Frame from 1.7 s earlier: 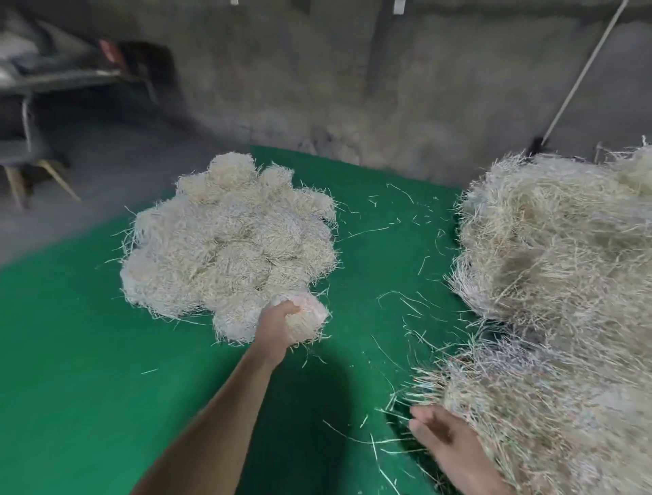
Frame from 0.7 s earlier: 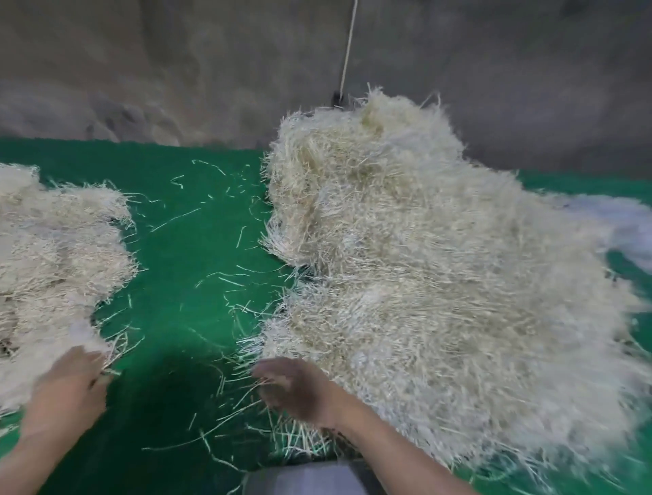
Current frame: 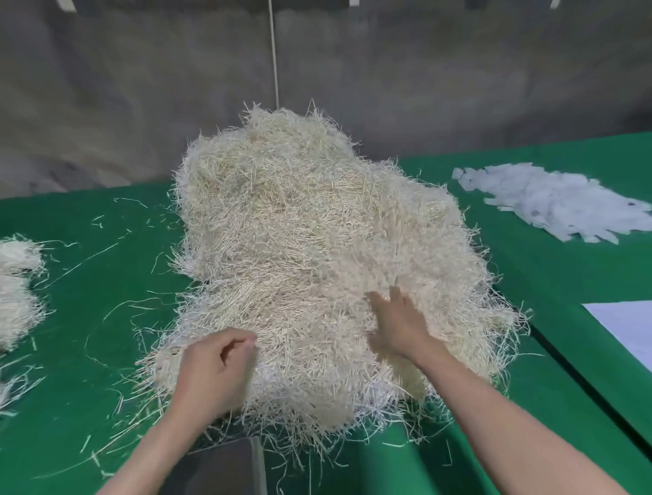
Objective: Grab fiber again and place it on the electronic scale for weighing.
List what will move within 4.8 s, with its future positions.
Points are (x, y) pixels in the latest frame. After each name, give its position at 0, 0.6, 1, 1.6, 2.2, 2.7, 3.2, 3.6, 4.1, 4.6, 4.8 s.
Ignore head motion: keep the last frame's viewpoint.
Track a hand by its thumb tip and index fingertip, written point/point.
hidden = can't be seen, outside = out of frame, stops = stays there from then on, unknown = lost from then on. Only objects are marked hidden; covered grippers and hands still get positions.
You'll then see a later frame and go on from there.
pale fiber bundle: hidden (332, 243) (292, 261) (274, 248) (328, 264) (260, 235) (296, 237) (274, 252) (282, 276) (228, 250) (168, 279)
left hand: (249, 346)/(260, 338) (365, 265)/(325, 214) (293, 229)/(285, 227) (274, 220)/(270, 210) (312, 270)/(312, 264) (254, 201)/(236, 208) (310, 275)/(280, 211) (285, 229)/(287, 228) (299, 254)/(302, 249) (156, 232)/(204, 255) (126, 242)/(153, 266)
right hand: (370, 339)/(364, 288) (323, 219)/(330, 192) (378, 288)/(376, 265) (307, 232)/(313, 152) (336, 275)/(329, 269) (360, 315)/(366, 302) (309, 247)/(304, 249) (324, 244)/(318, 228) (263, 286)/(256, 192) (208, 232)/(266, 203) (129, 305)/(158, 240)

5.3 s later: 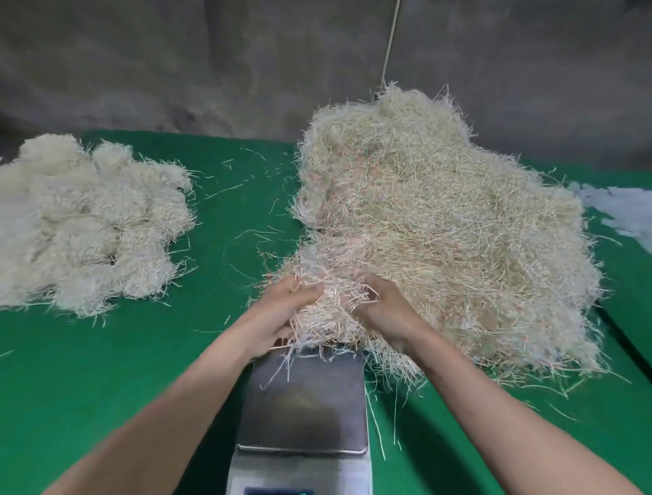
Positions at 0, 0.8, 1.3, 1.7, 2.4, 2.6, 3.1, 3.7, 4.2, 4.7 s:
pale fiber bundle: (326, 306) (304, 388) stops
small pale fiber tuft: hidden hidden hidden hidden hidden hidden (500, 222) (450, 211) (460, 220) (389, 191)
left hand: (328, 286)/(305, 276) (286, 375)/(301, 346) (283, 329)/(274, 319) (312, 303)/(307, 293) (403, 275)/(398, 268) (428, 254)/(429, 252) (541, 248)/(484, 213) (452, 186)/(456, 182) (459, 253)/(447, 233) (389, 162)/(383, 162)
right hand: (347, 313)/(343, 279) (318, 397)/(325, 374) (367, 361)/(362, 331) (415, 312)/(404, 298) (497, 290)/(496, 269) (494, 289)/(500, 247) (493, 201)/(489, 189) (493, 196)/(493, 165) (469, 210)/(465, 213) (474, 231)/(468, 206)

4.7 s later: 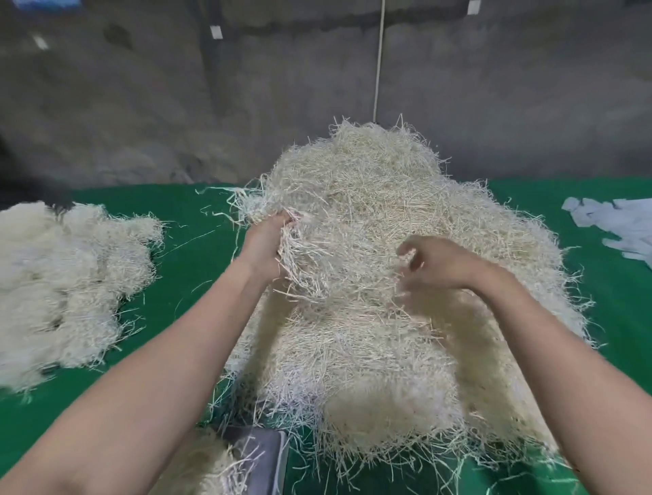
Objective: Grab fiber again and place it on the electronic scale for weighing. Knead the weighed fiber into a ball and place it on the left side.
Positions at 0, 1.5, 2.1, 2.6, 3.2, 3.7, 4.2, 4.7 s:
small pale fiber tuft: (297, 250) (170, 399) (166, 476) (188, 481) hidden hidden hidden hidden
left hand: (289, 221)/(291, 218) (149, 352)/(179, 352) (123, 432)/(133, 414) (152, 474)/(162, 455) (80, 411)/(86, 413) (83, 410)/(85, 410) (87, 415)/(91, 414) (108, 400)/(111, 397)
right hand: (397, 289)/(395, 258) (173, 400)/(187, 376) (219, 480)/(221, 440) (226, 494)/(234, 441) (199, 462)/(202, 424) (197, 461)/(195, 431) (199, 462)/(195, 435) (219, 450)/(214, 429)

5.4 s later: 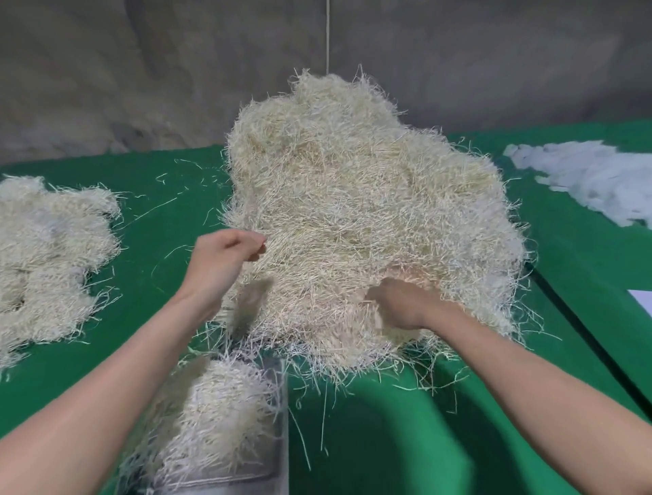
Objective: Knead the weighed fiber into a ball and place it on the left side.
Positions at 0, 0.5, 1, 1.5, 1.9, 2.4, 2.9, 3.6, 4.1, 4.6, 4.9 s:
long pale fiber tuft: hidden (358, 209) (334, 232) (305, 192) (299, 209) (297, 206) (299, 217) (268, 190) (265, 199) (280, 215) (276, 219)
left hand: (259, 240)/(266, 236) (369, 228)/(368, 223) (318, 204)/(320, 200) (296, 173)/(300, 188) (240, 178)/(241, 190) (262, 163)/(275, 181) (259, 158)/(270, 162) (236, 106)/(255, 137) (253, 110)/(256, 142) (206, 110)/(220, 146) (238, 133)/(242, 159)
right hand: (389, 313)/(359, 296) (352, 211)/(348, 186) (385, 255)/(395, 250) (307, 223)/(315, 218) (376, 249)/(377, 245) (339, 198)/(341, 166) (376, 236)/(378, 238) (316, 240)/(321, 243) (299, 229)/(295, 230) (375, 254)/(377, 253) (355, 240)/(346, 220)

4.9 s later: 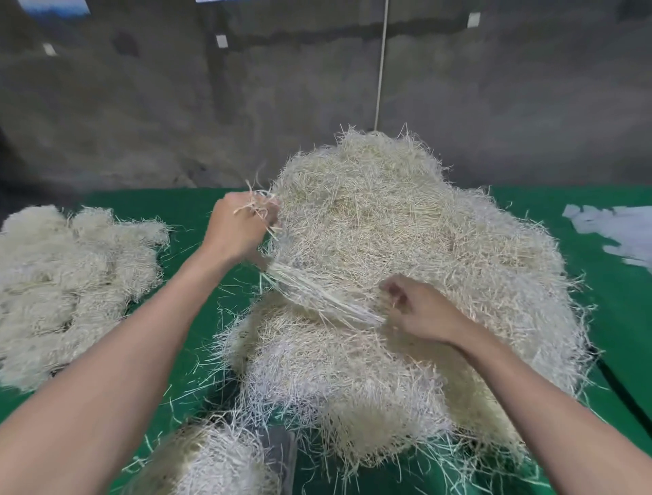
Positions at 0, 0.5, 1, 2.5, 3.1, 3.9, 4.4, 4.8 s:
long pale fiber tuft: (301, 286) (349, 291) (354, 267) (171, 386) (187, 460) (144, 476) stops
left hand: (274, 199)/(275, 224) (352, 295)/(341, 305) (354, 236)/(354, 237) (160, 371)/(160, 354) (170, 461)/(158, 452) (91, 406)/(97, 394) (95, 399)/(100, 392) (102, 402)/(105, 402)
right hand: (384, 311)/(375, 287) (359, 292)/(358, 292) (417, 299)/(422, 307) (208, 394)/(202, 370) (252, 455)/(234, 435) (194, 466)/(206, 398) (193, 440)/(191, 396) (196, 441)/(196, 398)

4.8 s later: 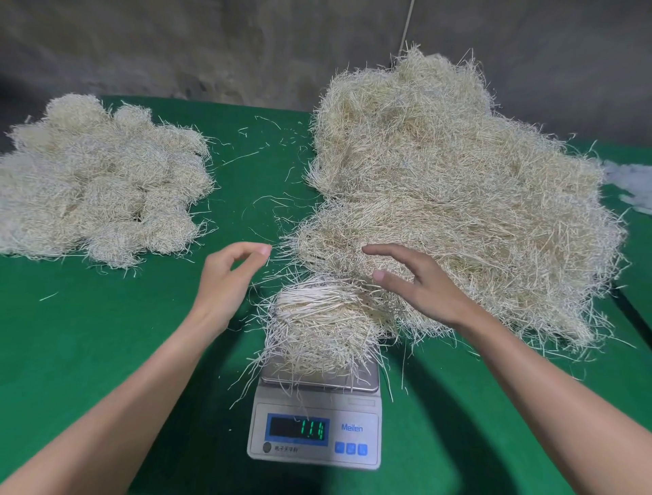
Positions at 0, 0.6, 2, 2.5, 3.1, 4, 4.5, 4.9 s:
pale fiber bundle: (320, 329) (320, 329) (333, 213) (356, 211) (365, 226) (364, 237) (372, 213) (362, 209)
left hand: (267, 248)/(274, 247) (270, 249)/(274, 247) (318, 189)/(332, 190) (349, 177)/(371, 193) (355, 179)/(345, 143) (360, 180)/(358, 200) (368, 141)/(369, 169) (367, 170)/(382, 190)
right hand: (370, 271)/(360, 244) (368, 273)/(358, 245) (328, 244)/(340, 167) (344, 176)/(374, 136) (388, 172)/(384, 181) (384, 187)/(376, 169) (394, 155)/(388, 157) (382, 171)/(378, 194)

